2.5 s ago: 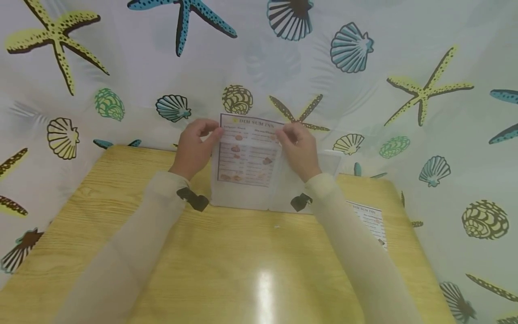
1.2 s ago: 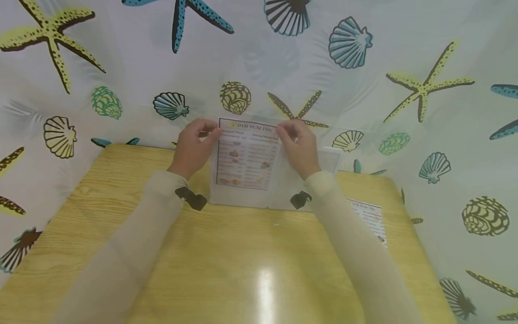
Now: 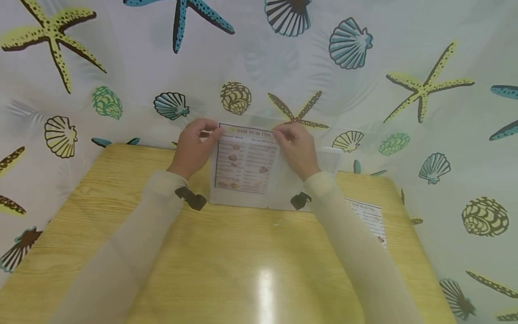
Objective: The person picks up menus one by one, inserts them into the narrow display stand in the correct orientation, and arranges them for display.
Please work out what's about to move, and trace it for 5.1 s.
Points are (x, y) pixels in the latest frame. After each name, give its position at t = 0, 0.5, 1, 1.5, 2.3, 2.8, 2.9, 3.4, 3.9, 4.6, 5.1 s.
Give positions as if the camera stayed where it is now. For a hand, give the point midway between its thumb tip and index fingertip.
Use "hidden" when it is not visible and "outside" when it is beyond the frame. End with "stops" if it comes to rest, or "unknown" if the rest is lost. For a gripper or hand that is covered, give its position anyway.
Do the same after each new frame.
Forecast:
dim sum menu sheet: (245, 159) (245, 161) (244, 161) (244, 164) (245, 166) (245, 167) (245, 167) (245, 167) (245, 168) stops

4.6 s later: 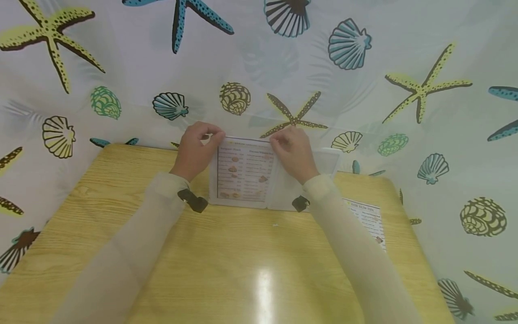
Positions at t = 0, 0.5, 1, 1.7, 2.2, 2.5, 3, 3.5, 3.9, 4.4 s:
dim sum menu sheet: (244, 170) (245, 171) (246, 172) (245, 172) (245, 172) (245, 172) (244, 172) (241, 172) (232, 170) (228, 169)
white plastic display stand: (242, 173) (242, 173) (242, 173) (242, 173) (242, 173) (242, 173) (241, 172) (237, 172) (230, 170) (225, 169)
left hand: (214, 137) (214, 136) (212, 136) (205, 152) (201, 167) (199, 167) (204, 172) (201, 171) (194, 169) (190, 168)
right hand: (256, 142) (258, 142) (265, 145) (280, 167) (287, 179) (290, 181) (293, 183) (292, 184) (290, 185) (286, 186)

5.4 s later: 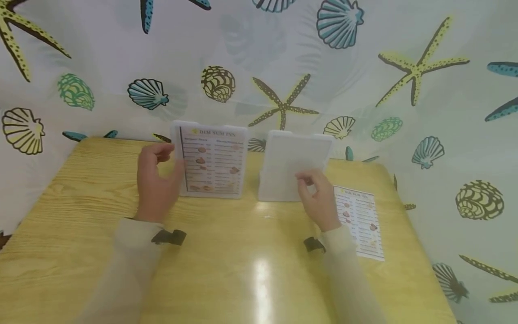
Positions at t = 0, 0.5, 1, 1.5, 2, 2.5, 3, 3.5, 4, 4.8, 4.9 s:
dim sum menu sheet: (358, 222) (358, 222) (357, 221) (349, 227) (340, 237) (340, 237) (338, 234) (299, 239) (305, 255) (300, 252) (295, 251)
left hand: (173, 154) (231, 184) (238, 195) (242, 203) (257, 209) (269, 208) (271, 203) (260, 210) (265, 211) (276, 208) (261, 207)
right hand: (282, 176) (308, 183) (316, 200) (309, 206) (302, 213) (302, 213) (300, 212) (275, 217) (273, 233) (268, 234) (263, 232)

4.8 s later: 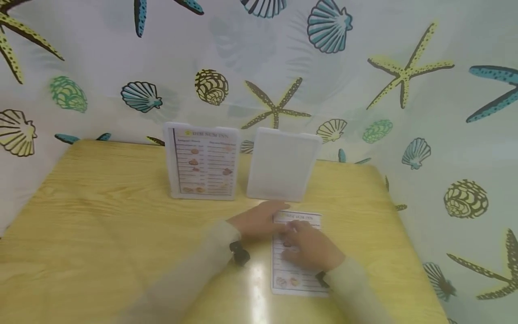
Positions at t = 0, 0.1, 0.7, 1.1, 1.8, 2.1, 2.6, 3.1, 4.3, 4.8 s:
dim sum menu sheet: (299, 252) (294, 251) (259, 246) (251, 247) (249, 247) (249, 247) (245, 246) (246, 240) (246, 235) (245, 229)
left hand: (273, 208) (258, 209) (220, 212) (220, 216) (215, 232) (217, 233) (217, 228) (217, 213) stops
right hand: (266, 235) (261, 233) (232, 230) (228, 228) (258, 227) (256, 226) (257, 223) (258, 219) (249, 213) (249, 209)

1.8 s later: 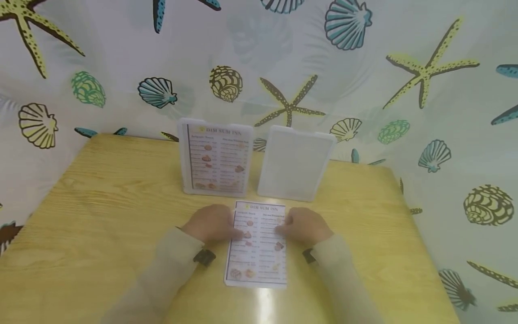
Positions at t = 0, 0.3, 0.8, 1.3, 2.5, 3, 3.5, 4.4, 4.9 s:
dim sum menu sheet: (258, 243) (258, 243) (254, 242) (255, 237) (255, 231) (254, 226) (254, 218) (255, 204) (257, 200)
left hand: (225, 227) (227, 228) (226, 223) (228, 208) (226, 207) (226, 207) (224, 202) (220, 198) (222, 198)
right hand: (268, 224) (265, 223) (266, 220) (267, 216) (259, 210) (259, 205) (260, 201) (262, 198) (263, 194)

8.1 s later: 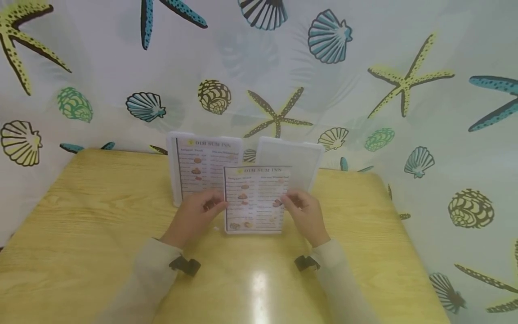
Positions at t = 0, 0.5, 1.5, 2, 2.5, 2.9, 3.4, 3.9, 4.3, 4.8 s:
dim sum menu sheet: (256, 201) (256, 202) (267, 192) (279, 184) (298, 169) (305, 163) (309, 157) (312, 152) (314, 148) (316, 146)
left hand: (218, 200) (218, 200) (224, 194) (230, 190) (245, 172) (249, 162) (250, 154) (252, 146) (254, 144) (256, 144)
right hand: (266, 195) (267, 195) (274, 189) (285, 183) (302, 174) (310, 169) (313, 165) (314, 159) (317, 156) (317, 155)

